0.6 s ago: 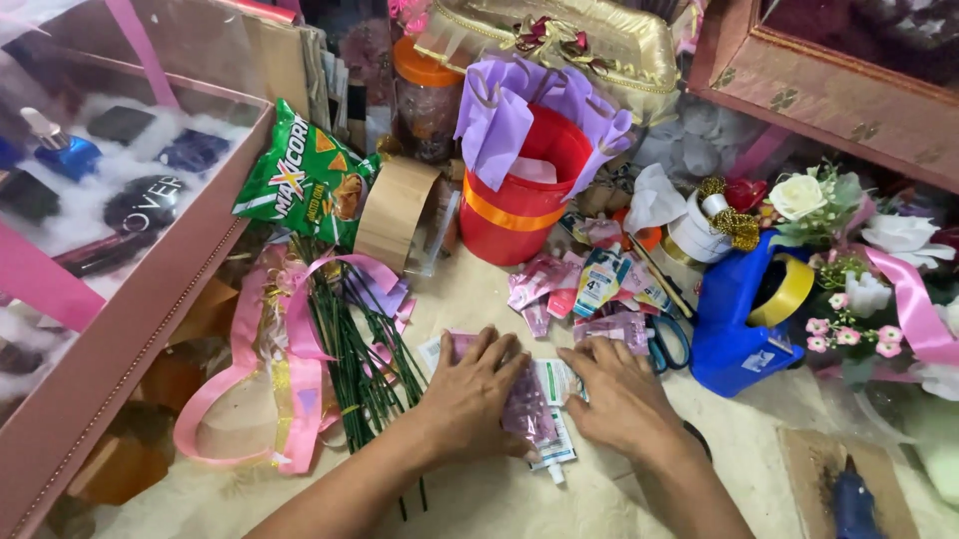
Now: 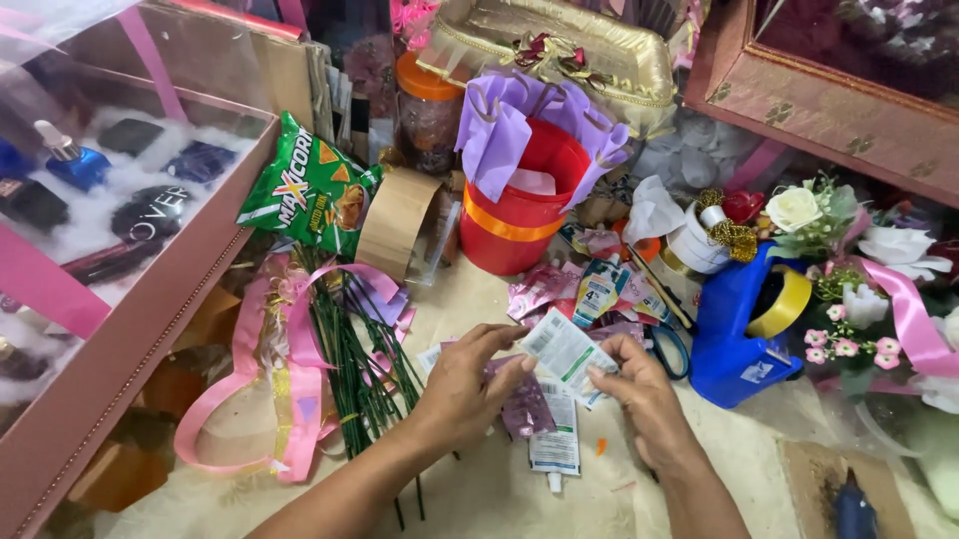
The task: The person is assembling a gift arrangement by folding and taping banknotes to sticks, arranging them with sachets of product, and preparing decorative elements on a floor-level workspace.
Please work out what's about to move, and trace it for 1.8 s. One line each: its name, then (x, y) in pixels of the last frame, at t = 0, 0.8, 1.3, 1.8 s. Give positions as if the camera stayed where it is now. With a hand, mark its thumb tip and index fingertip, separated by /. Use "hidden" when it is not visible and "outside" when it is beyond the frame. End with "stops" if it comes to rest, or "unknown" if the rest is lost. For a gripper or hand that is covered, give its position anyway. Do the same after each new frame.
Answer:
white sachet with green print: (568, 356) (537, 393) (537, 404) (537, 413)
left hand: (532, 358)/(528, 332) (535, 373)/(536, 382) (544, 387)/(520, 410) (543, 395)/(539, 408)
right hand: (585, 372)/(594, 362) (556, 382)/(551, 380) (558, 381)/(550, 389) (561, 387)/(544, 380)

